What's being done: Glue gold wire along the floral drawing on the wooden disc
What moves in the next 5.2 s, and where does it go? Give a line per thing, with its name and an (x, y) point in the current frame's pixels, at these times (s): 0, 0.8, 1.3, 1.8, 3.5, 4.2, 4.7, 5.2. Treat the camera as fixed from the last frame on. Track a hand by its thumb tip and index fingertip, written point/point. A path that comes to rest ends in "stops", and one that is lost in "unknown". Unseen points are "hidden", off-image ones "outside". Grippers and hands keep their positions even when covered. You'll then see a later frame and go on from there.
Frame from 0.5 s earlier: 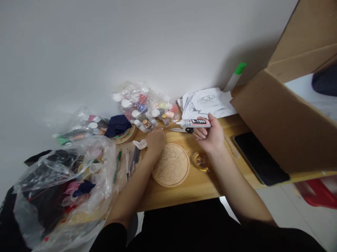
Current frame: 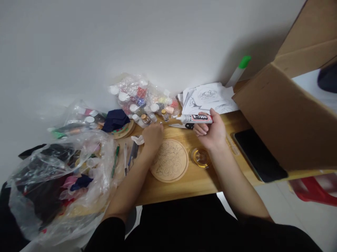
B-7000 glue tube: (196, 118) (190, 122) (191, 122) (190, 122) (182, 128) (180, 129) stops
wooden disc with floral drawing: (170, 160) (170, 160) (170, 160) (170, 160) (160, 171) stops
left hand: (160, 125)/(158, 128) (147, 142)/(151, 142) (152, 148)/(152, 152) (151, 148)/(153, 152) (151, 151)/(152, 155) (158, 150)/(158, 151) (156, 151)/(157, 152) (158, 148)/(156, 150)
right hand: (209, 108)/(202, 115) (196, 110)/(194, 123) (203, 113)/(192, 122) (201, 112)/(192, 122) (181, 121)/(192, 128) (180, 123)/(189, 128) (175, 126)/(188, 128) (179, 123)/(189, 129)

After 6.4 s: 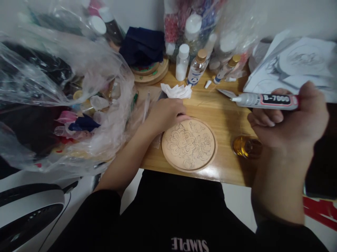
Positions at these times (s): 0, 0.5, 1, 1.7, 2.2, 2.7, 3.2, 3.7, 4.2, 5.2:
B-7000 glue tube: (269, 102) (269, 101) (269, 101) (278, 100) (263, 98) (244, 139) (245, 127) (235, 113) (219, 120) (219, 121)
coil of gold wire: (246, 146) (247, 146) (247, 147) (253, 150) (257, 155) (264, 152) (273, 149) (282, 146) (269, 140) (270, 141)
left hand: (189, 117)/(180, 119) (188, 117)/(179, 121) (187, 117)/(177, 121) (188, 114)/(179, 119) (187, 115)/(186, 117) (188, 117)/(187, 119) (186, 121)/(184, 124) stops
right hand: (312, 84)/(284, 102) (309, 84)/(283, 101) (314, 84)/(286, 101) (330, 81)/(293, 97) (295, 78)/(286, 96) (285, 109)/(255, 139) (284, 97)/(253, 122) (276, 90)/(241, 107) (233, 105)/(227, 115) (243, 105)/(228, 115)

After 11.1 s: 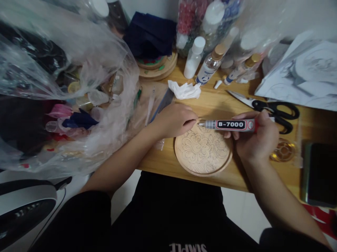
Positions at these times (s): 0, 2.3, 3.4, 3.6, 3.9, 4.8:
B-7000 glue tube: (230, 125) (233, 125) (231, 126) (231, 126) (235, 126) (249, 121)
right hand: (259, 110)/(236, 120) (259, 112)/(240, 122) (253, 116)/(240, 122) (256, 114)/(240, 122) (262, 110)/(242, 121) (284, 104)/(255, 118)

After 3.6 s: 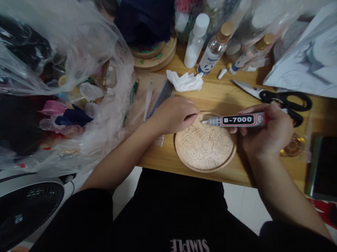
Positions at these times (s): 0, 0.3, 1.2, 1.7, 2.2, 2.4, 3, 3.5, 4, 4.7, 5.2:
B-7000 glue tube: (236, 120) (240, 119) (257, 115) (237, 117) (236, 117) (236, 118) (238, 118) (242, 118) (239, 117) stops
right hand: (266, 106)/(246, 115) (273, 102)/(249, 114) (301, 94)/(265, 111) (271, 98)/(247, 112) (271, 98)/(246, 112) (269, 99)/(246, 112) (272, 99)/(247, 113) (281, 98)/(251, 112) (273, 98)/(247, 112) stops

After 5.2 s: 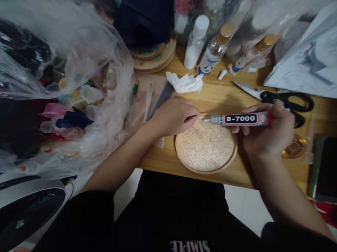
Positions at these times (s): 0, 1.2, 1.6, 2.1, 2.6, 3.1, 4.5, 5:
right hand: (273, 100)/(247, 114) (270, 103)/(248, 113) (273, 102)/(248, 114) (269, 103)/(248, 113) (267, 105)/(246, 114) (267, 105)/(247, 113) (267, 104)/(247, 115) (265, 107)/(247, 115)

